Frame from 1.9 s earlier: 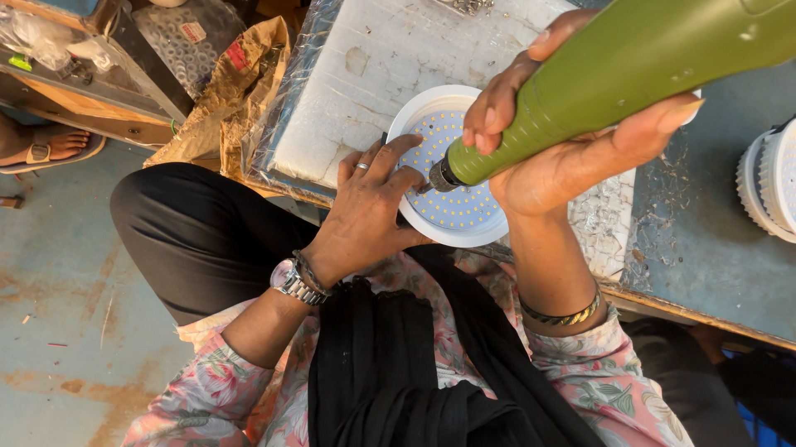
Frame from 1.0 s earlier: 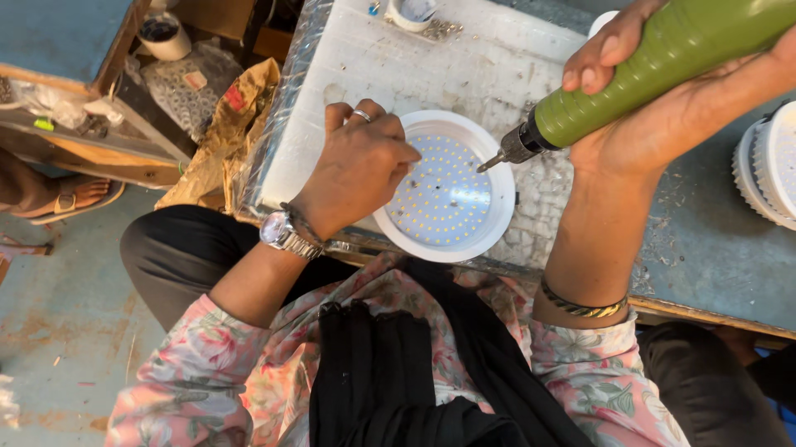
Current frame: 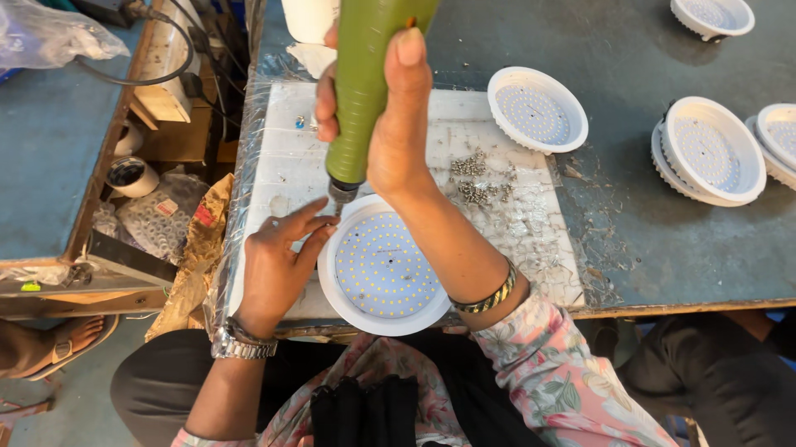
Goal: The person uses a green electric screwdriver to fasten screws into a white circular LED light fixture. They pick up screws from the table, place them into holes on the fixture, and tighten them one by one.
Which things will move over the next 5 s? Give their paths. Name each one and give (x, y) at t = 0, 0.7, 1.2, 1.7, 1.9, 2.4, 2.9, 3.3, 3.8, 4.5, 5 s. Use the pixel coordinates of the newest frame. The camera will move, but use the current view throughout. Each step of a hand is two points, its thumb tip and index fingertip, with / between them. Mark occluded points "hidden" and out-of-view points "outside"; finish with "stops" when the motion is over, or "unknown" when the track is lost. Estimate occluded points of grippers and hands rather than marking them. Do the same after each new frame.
green electric screwdriver: (367, 81) (392, 100) (382, 121) (369, 131) (362, 128) (344, 134) (370, 138) (513, 147) (515, 164) (528, 200) (506, 212)
left hand: (330, 231)/(326, 213) (348, 240)/(331, 237) (351, 240)/(333, 239) (352, 250)/(341, 230) (357, 261)/(342, 226) (356, 258)/(337, 227) (354, 258)/(343, 222) (378, 284)/(383, 284) (377, 271)/(380, 272) (400, 283)/(384, 272) (409, 301)/(395, 285)
right hand: (429, 53)/(340, 56) (454, 98)/(349, 92) (460, 107)/(356, 97) (433, 123)/(350, 102) (421, 109)/(352, 109) (390, 105)/(338, 127) (443, 104)/(374, 118) (617, 118)/(527, 126) (617, 154)/(523, 152) (629, 199)/(533, 182) (597, 219)/(494, 177)

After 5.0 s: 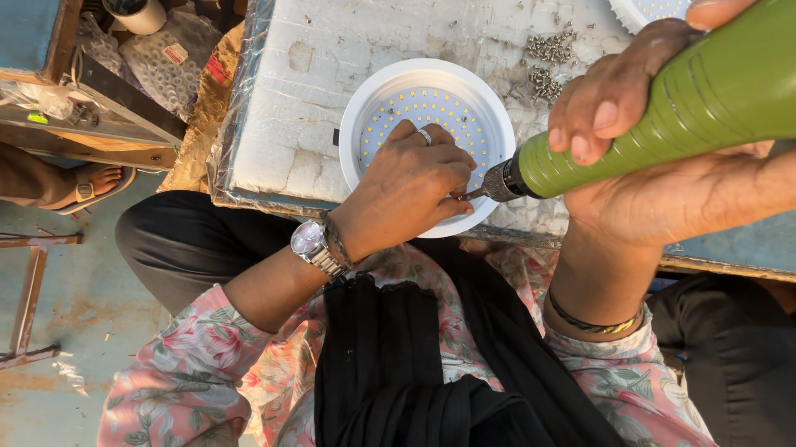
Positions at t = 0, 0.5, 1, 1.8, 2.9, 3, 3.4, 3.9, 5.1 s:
green electric screwdriver: (672, 122) (667, 126) (651, 150) (649, 167) outside outside outside outside outside
white round LED light fixture: (427, 148) (427, 148) (427, 148) (427, 148) (427, 148) (427, 148) (427, 148) (427, 148) (431, 128)
left hand: (468, 216)/(455, 195) (455, 195)/(468, 192) (439, 191)/(467, 186) (436, 188)/(462, 163) (449, 183)/(453, 153) (452, 182)/(450, 152) (477, 219)/(441, 147) (443, 190)/(457, 146) (398, 208)/(390, 129)
right hand: outside/(675, 63) outside/(633, 93) (789, 261)/(624, 103) outside/(619, 138) outside (784, 2)/outside outside outside outside

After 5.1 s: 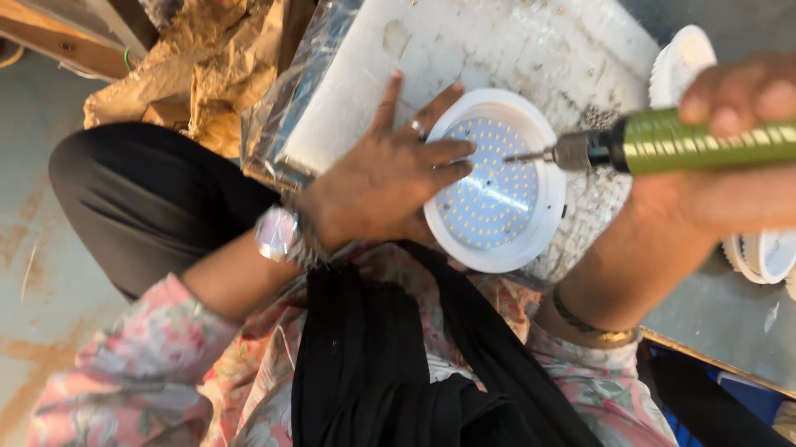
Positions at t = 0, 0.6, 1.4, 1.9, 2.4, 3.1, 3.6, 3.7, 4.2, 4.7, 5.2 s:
green electric screwdriver: (690, 140) (637, 198) (706, 216) outside outside outside (717, 241) (706, 234) (677, 230) (656, 233) (641, 235)
white round LED light fixture: (494, 180) (496, 174) (495, 188) (737, 199) (791, 240) (677, 181) stops
white round LED light fixture: (682, 62) (682, 62) (682, 62) (682, 62) (682, 62) outside (546, 199) (571, 202) (542, 193) (544, 200) (543, 203)
left hand: (443, 247)/(465, 169) (458, 246)/(465, 163) (447, 250)/(470, 189) (641, 225)/(684, 179) (771, 255)/(790, 219) (689, 151)/(727, 112) (503, 327)/(535, 233) (552, 334)/(556, 212) (535, 327)/(532, 198) (560, 318)/(531, 193) (533, 338)/(529, 222)
right hand: outside/(745, 93) outside/(678, 197) outside/(784, 173) outside outside outside outside/(742, 218) outside/(725, 216) (753, 247)/(695, 221) (709, 242)/(672, 232) (674, 237)/(653, 240)

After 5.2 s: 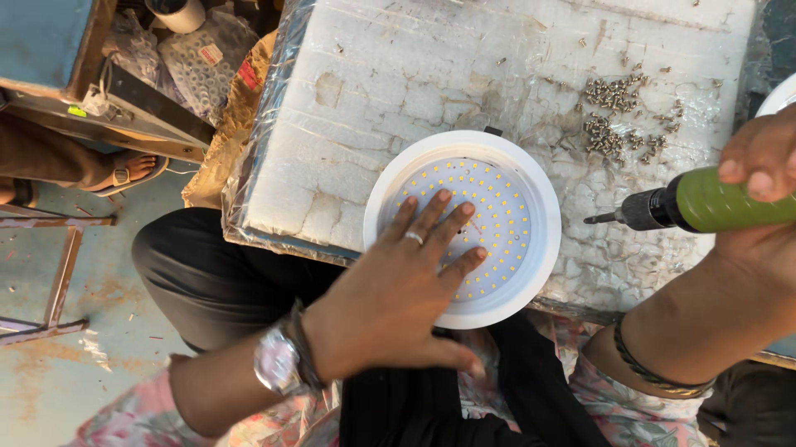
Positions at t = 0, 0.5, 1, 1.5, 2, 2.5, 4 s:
green electric screwdriver: (715, 201) (706, 219) (705, 214) (707, 211) (708, 207) (709, 212) outside
left hand: (481, 373)/(478, 242) (526, 376)/(483, 236) (544, 362)/(487, 225) (529, 359)/(490, 225) (520, 355)/(483, 223) (516, 353)/(483, 224) (512, 344)/(483, 224)
right hand: (769, 195)/(740, 204) (762, 200)/(754, 219) (757, 185)/(753, 211) (789, 192)/(763, 219) outside/(748, 214) outside/(763, 208) outside

